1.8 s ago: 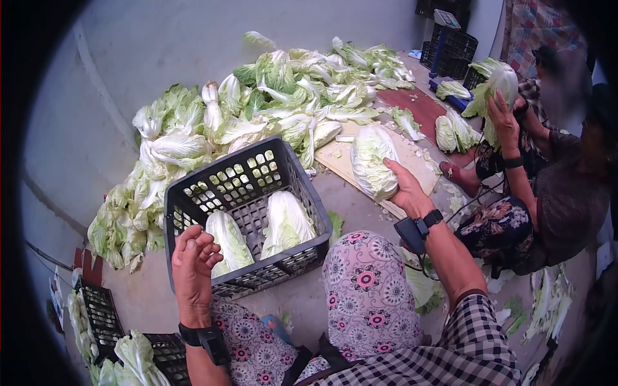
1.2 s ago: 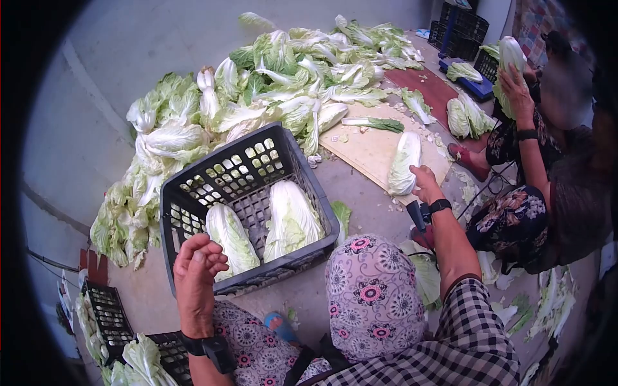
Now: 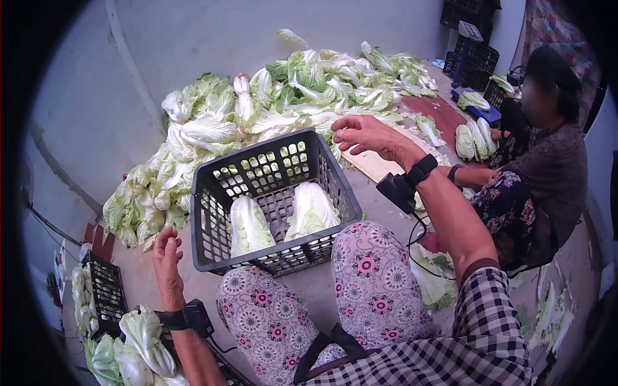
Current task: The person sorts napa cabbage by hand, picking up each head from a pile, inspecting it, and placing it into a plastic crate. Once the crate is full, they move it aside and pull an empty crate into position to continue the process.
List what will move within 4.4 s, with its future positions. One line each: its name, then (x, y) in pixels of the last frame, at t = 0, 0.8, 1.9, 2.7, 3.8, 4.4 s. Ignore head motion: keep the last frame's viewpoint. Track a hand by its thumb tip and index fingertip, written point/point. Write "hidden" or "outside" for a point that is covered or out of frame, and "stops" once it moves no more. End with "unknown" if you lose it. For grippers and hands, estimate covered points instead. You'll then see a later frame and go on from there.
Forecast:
leafy napa cabbage: (311, 210) (311, 210) (308, 225) (264, 178) (295, 286) (305, 230)
black plastic crate: (273, 206) (257, 210) (248, 211) (259, 210) (229, 214) (229, 214)
left hand: (172, 239)/(170, 230) (198, 255)/(190, 241) (195, 248)/(189, 238) (199, 253)/(192, 240) (294, 347)/(275, 264) (269, 253)/(231, 199)
right hand: (336, 136)/(334, 132) (275, 172)/(283, 169) (282, 198)/(291, 187) (255, 173)/(251, 134) (266, 226)/(271, 129) (339, 203)/(313, 171)

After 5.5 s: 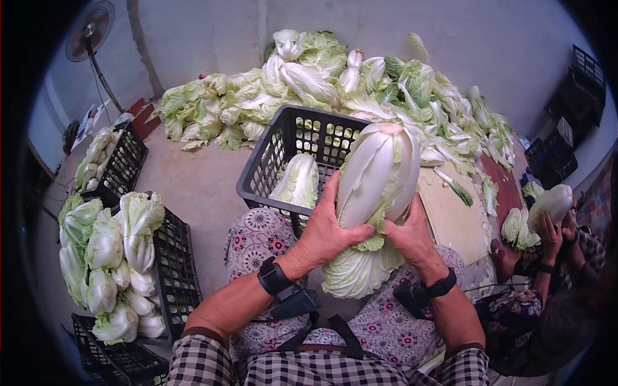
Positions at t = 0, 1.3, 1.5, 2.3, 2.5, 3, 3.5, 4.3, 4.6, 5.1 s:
leafy napa cabbage: (372, 205) (353, 175) (351, 172) (468, 160) (476, 190) (472, 212) (453, 202) stops
left hand: (372, 232)/(337, 169) (350, 201)/(336, 172) (346, 201)/(337, 178) (348, 189)/(351, 185) (354, 193)/(357, 188) (369, 194)/(367, 191) (362, 195)/(362, 193) (289, 122)/(290, 124) (327, 120)/(324, 122) (308, 165)/(293, 175)
right hand: (375, 221)/(394, 184) (366, 235)/(359, 201) (366, 238)/(361, 200) (488, 181)/(473, 168) (484, 200)/(477, 191) (474, 222)/(475, 229) (462, 205)/(460, 205) (426, 186)/(423, 177) (401, 187)/(399, 176) (396, 197)/(392, 187)

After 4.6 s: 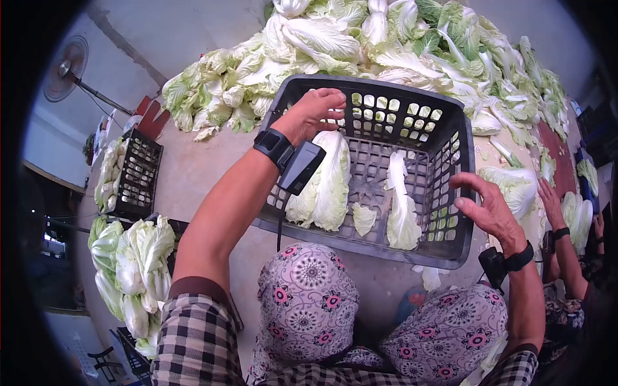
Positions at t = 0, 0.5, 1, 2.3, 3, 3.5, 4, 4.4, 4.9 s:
long napa cabbage: (323, 181) (329, 178) (352, 180) (281, 246) (458, 297) (541, 228) (520, 222) (505, 202) (505, 202)
left hand: (345, 95)/(343, 97) (334, 148)/(318, 159) (363, 160)/(347, 160) (118, 291)/(181, 207) outside/(450, 293) (307, 283)/(326, 237) (303, 267)/(316, 237) (296, 268)/(312, 242) (211, 289)/(229, 254)
right hand: (459, 204)/(456, 182) (450, 209)/(445, 195) (453, 207)/(448, 194) unknown

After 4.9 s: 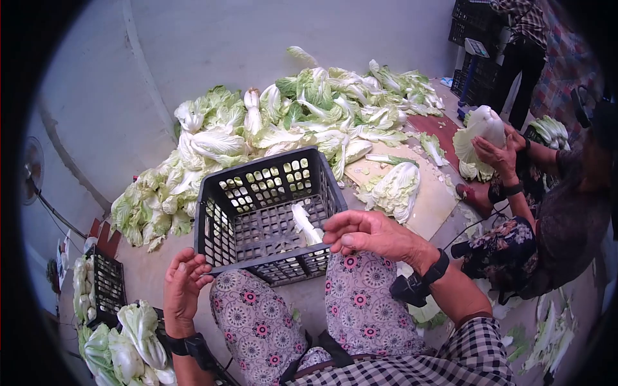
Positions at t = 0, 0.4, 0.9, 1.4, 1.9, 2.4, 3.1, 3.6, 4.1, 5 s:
black plastic crate: (270, 218) (270, 218) (270, 218) (270, 218) (232, 218) (166, 235) (160, 230) (158, 226) (160, 228) (133, 232)
left hand: (184, 263)/(191, 252) (133, 333)/(135, 324) (175, 280)/(176, 278) (208, 256)/(208, 249) (192, 286)/(189, 278) (190, 287)/(187, 287) (186, 265)/(185, 266) (147, 263)/(152, 264) (152, 269)/(159, 269) (146, 253)/(153, 252)
right hand: (343, 239)/(327, 229) (310, 265)/(300, 249) (362, 215)/(368, 206) (334, 231)/(335, 220) (281, 203)/(288, 182) (318, 223)/(324, 212) (368, 237)/(370, 229) (380, 240)/(380, 237) (370, 239)/(371, 239) (367, 239)/(369, 239)

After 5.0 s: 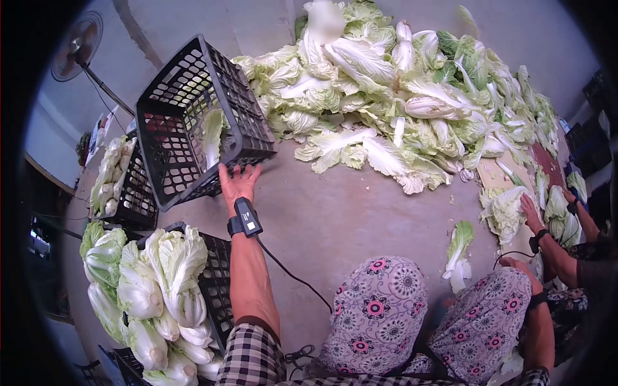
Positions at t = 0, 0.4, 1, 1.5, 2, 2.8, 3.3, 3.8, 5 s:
black crate of cabbages: (185, 304) (185, 304) (189, 325) (195, 309) (224, 290) (226, 294) (224, 281) (218, 286) (383, 170)
left hand: (221, 163)/(230, 162) (285, 243)/(287, 232) (239, 352)/(217, 341) (246, 330)/(242, 327) (257, 210)/(256, 215) (223, 376)/(232, 365) (229, 360)/(233, 347) (227, 364)/(231, 352) (390, 247)/(385, 228)
right hand: (505, 265)/(501, 263) (501, 256)/(498, 251) (503, 247)/(499, 238) (494, 247)/(491, 234) (503, 243)/(499, 232) (487, 221)/(480, 204) (325, 261)/(289, 246) (289, 259)/(286, 259) (484, 196)/(476, 195)

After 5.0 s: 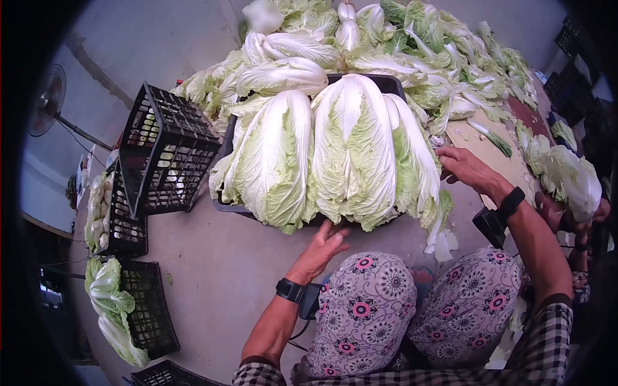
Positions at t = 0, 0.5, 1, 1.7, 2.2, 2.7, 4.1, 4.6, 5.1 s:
black crate of cabbages: (323, 154) (324, 153) (329, 158) (350, 172) (343, 171) (368, 165) stops
large napa cabbage: (353, 150) (353, 150) (353, 150) (353, 150) (393, 165) (412, 158) (412, 188) (449, 174) (453, 166)
left hand: (340, 233)/(339, 214) (209, 184)/(219, 179) (230, 209)/(232, 200) (255, 240)/(251, 223) (259, 241)/(255, 224) (238, 241)/(209, 193) (490, 290)/(436, 208) (504, 274)/(459, 189) (479, 275)/(448, 171)
right hand: (441, 160)/(433, 161) (417, 154)/(410, 154) (427, 162)/(419, 154) (469, 121)/(466, 120) (420, 154)/(419, 123) (472, 164)/(468, 130) (540, 298)/(522, 207) (539, 261)/(525, 183) (538, 240)/(525, 173)

